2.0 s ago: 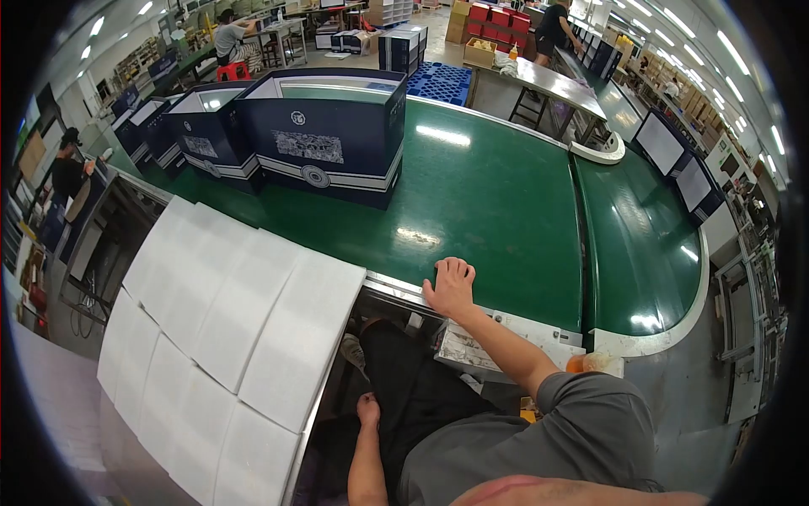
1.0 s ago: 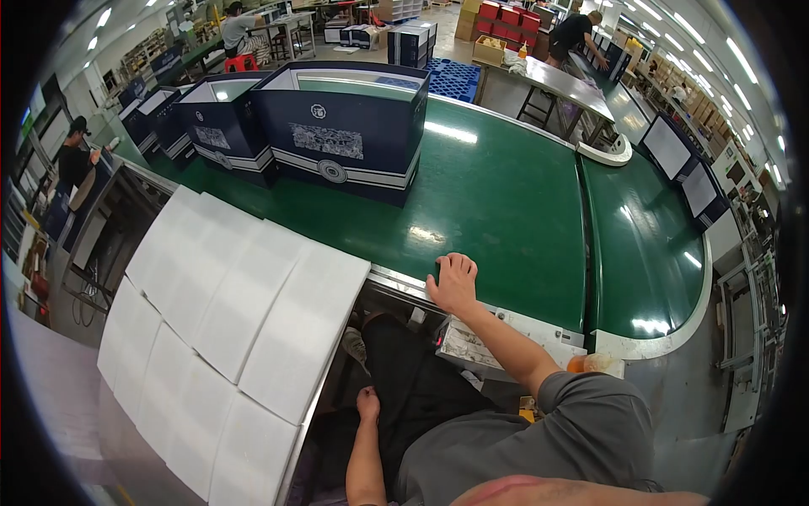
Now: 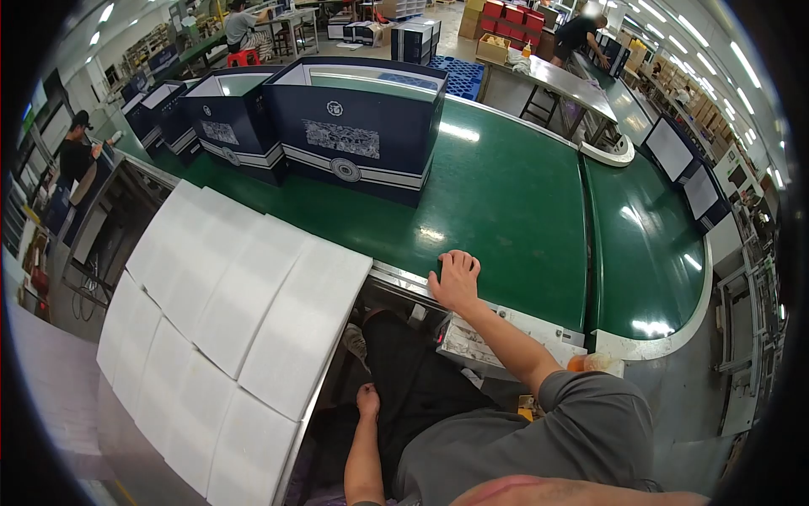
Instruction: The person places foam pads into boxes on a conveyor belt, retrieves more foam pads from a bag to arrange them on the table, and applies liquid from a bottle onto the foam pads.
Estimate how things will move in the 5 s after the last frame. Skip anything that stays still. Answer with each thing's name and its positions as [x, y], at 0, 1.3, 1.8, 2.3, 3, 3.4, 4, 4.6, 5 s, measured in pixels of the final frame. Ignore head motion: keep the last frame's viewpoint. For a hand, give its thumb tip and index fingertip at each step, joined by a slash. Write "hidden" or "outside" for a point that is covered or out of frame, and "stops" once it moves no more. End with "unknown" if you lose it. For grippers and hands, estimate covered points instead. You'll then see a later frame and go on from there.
right hand: [433, 273]/[444, 257] [432, 273]/[442, 258] [433, 273]/[443, 258] [436, 272]/[446, 258] [436, 273]/[445, 258] [426, 271]/[436, 258] [418, 275]/[428, 261] [406, 275]/[419, 258] [406, 275]/[419, 253]

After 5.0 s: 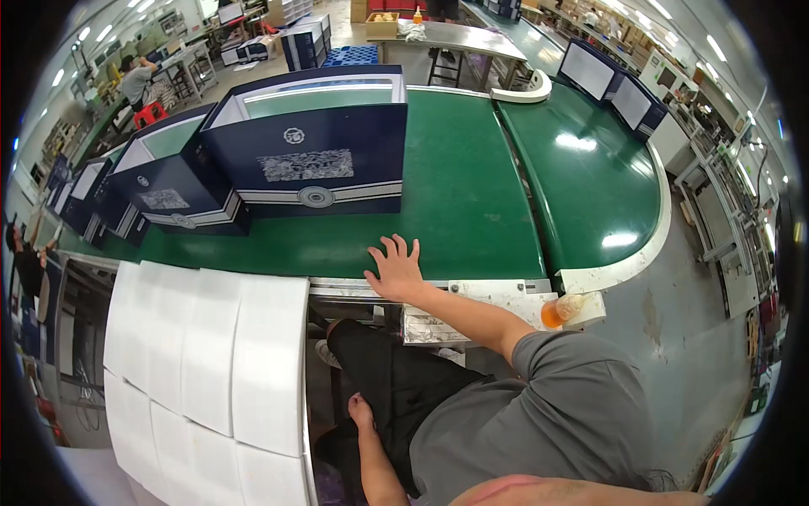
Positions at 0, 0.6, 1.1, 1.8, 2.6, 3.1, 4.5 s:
navy box with clear window: [310, 145] [310, 145] [310, 145] [310, 145] [310, 145] [310, 145] [375, 207]
white foam pad: [272, 478] [272, 478] [272, 478] [272, 478] outside [212, 485] [365, 207]
right hand: [370, 272]/[374, 248] [385, 266]/[389, 247] [394, 261]/[397, 243] [333, 235]/[328, 225] [301, 421]/[284, 401] [236, 349]/[239, 357] [470, 207]/[460, 209]

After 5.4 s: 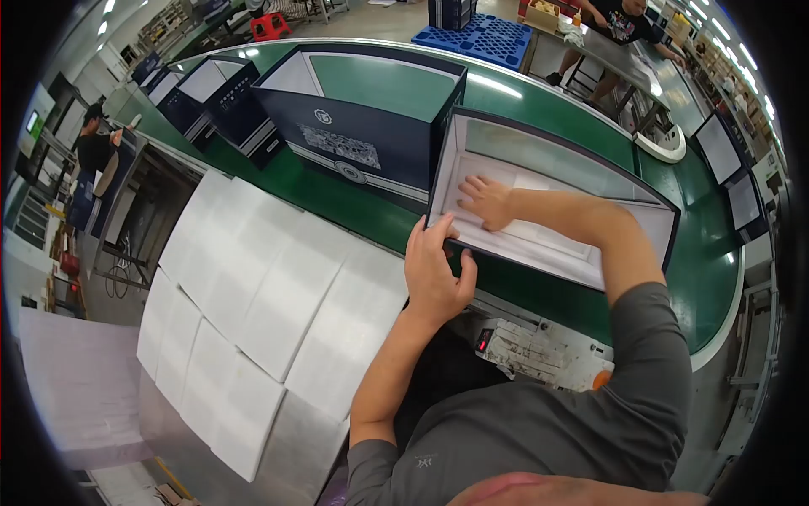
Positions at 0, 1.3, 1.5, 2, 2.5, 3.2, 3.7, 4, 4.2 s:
navy box with clear window: [551, 202] [558, 225] [556, 208] [686, 225] stops
navy box with clear window: [358, 120] [358, 120] [358, 120] [358, 120] [412, 100] [461, 136] stops
white foam pad: [525, 213] [545, 198] hidden hidden hidden hidden hidden hidden hidden
white foam pad: [247, 415] [247, 415] [247, 415] [247, 415] [275, 357] [271, 399] [279, 318] [360, 131] [487, 62]
left hand: [463, 253]/[450, 214] [495, 252]/[487, 218] [549, 188]/[535, 146] [307, 366]/[278, 366] [279, 417]/[278, 425] [289, 470]/[281, 465] [276, 392]/[265, 381] [258, 234]/[255, 215] [334, 115]/[333, 99]
right hand: [486, 220]/[464, 202] [506, 206]/[503, 210] [603, 177]/[586, 158] [654, 112]/[651, 97] [481, 70]/[471, 53] [457, 191]/[436, 181] [380, 226]/[366, 236] [524, 97]/[497, 96] [637, 85]/[614, 74]

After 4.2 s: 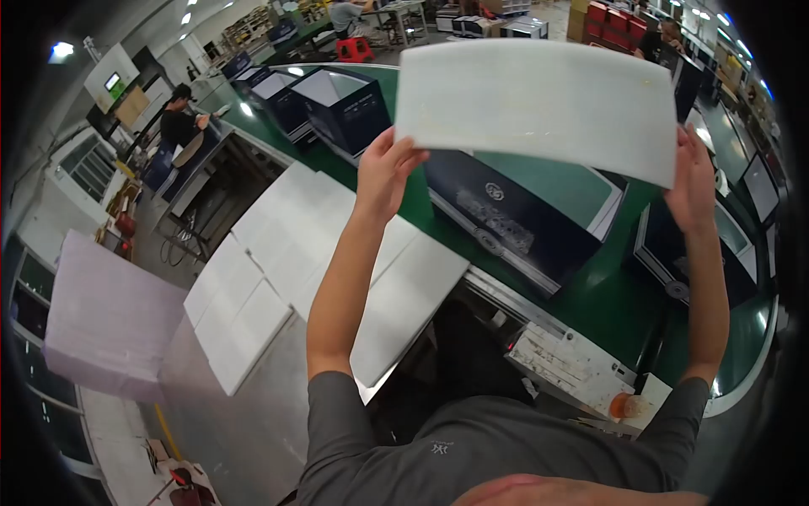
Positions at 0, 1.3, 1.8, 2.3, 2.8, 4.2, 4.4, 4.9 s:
navy box with clear window: [521, 215] [562, 265] [580, 281] [592, 290] [608, 293] [656, 262] [665, 256] [665, 256]
navy box with clear window: [344, 111] [344, 111] [344, 111] [344, 111] [344, 111] [344, 111] [344, 111] [395, 108]
white foam pad: [536, 109] [572, 279] [582, 279] [578, 283] [589, 278] hidden hidden hidden
white foam pad: [249, 335] [249, 335] [249, 335] [249, 335] [249, 335] [249, 335] [249, 335] [282, 324]
left hand: [407, 144]/[408, 130] [488, 261]/[473, 232] [508, 279]/[493, 246] [505, 296]/[488, 258] [509, 309]/[494, 266] [443, 293]/[429, 275] [331, 344]/[317, 337] [266, 379]/[261, 387]
right hand: [680, 133]/[659, 123] [654, 321]/[640, 315] [592, 296]/[558, 279] [536, 281]/[519, 265] [625, 337]/[627, 322] [730, 204]/[730, 195] [680, 122]/[667, 103] [449, 85]/[452, 69]

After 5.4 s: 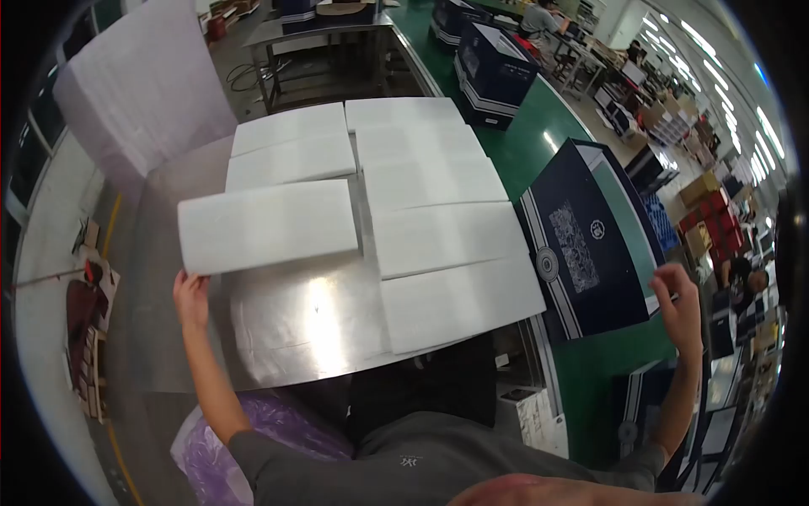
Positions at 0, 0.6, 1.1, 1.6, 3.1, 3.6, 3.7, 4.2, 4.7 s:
navy box with clear window: [592, 240] [630, 265] [563, 255] [569, 334] [608, 348] [622, 358] [644, 381] [655, 396] [655, 396]
white foam pad: [268, 226] [521, 224] [663, 279] [577, 338] hidden hidden hidden hidden hidden
white foam pad: [291, 162] [291, 162] [291, 162] [291, 162] [291, 162] [291, 162] [291, 162] [294, 181] [281, 221]
left hand: [196, 273]/[193, 262] [320, 214]/[318, 190] [534, 153]/[523, 141] [508, 245]/[506, 220] [575, 291]/[570, 261] [503, 238]/[498, 222] [447, 228]/[442, 209] [229, 220]/[219, 228] [200, 274]/[195, 274]
right hand: [649, 288]/[649, 281] [613, 262]/[598, 243] [702, 359]/[707, 339] [586, 382]/[578, 370] [556, 311]/[559, 295] [665, 395]/[671, 366] [681, 412]/[684, 390] [471, 180]/[465, 174] [374, 179]/[369, 170]

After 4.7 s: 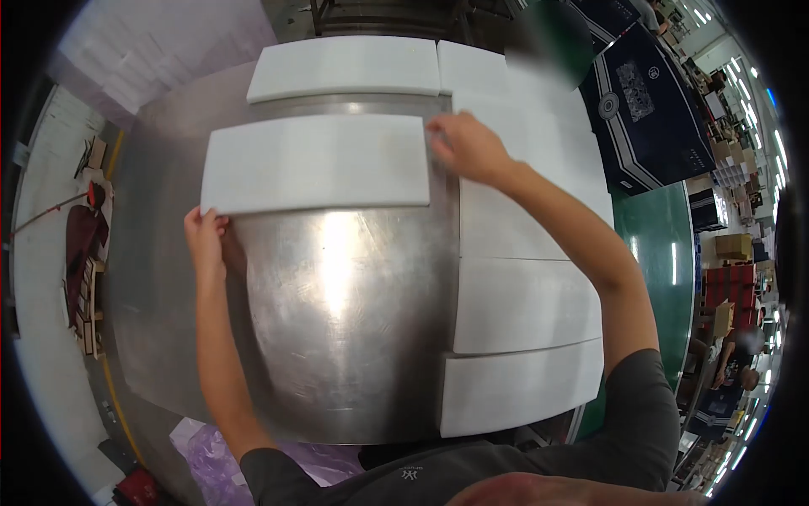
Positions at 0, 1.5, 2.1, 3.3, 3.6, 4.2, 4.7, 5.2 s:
navy box with clear window: [647, 111] [594, 86] [689, 253] [584, 358] [581, 374] [589, 383] [591, 399] [594, 416]
white foam pad: [316, 163] [271, 229] [683, 399] [612, 385] [566, 362] [557, 360] [559, 353] [556, 353]
left hand: [211, 210]/[206, 206] [171, 281]/[168, 261] [417, 130]/[427, 108] [563, 257]/[568, 187] [553, 306]/[561, 232] [553, 325]/[561, 255] [558, 336]/[566, 265] [552, 356]/[566, 288]
right hand: [441, 137]/[436, 123] [602, 109]/[614, 96] [652, 386]/[646, 363] [576, 403]/[579, 388] [541, 413]/[550, 390] [549, 292]/[561, 269] [528, 383]/[540, 375] [520, 426]/[533, 414]

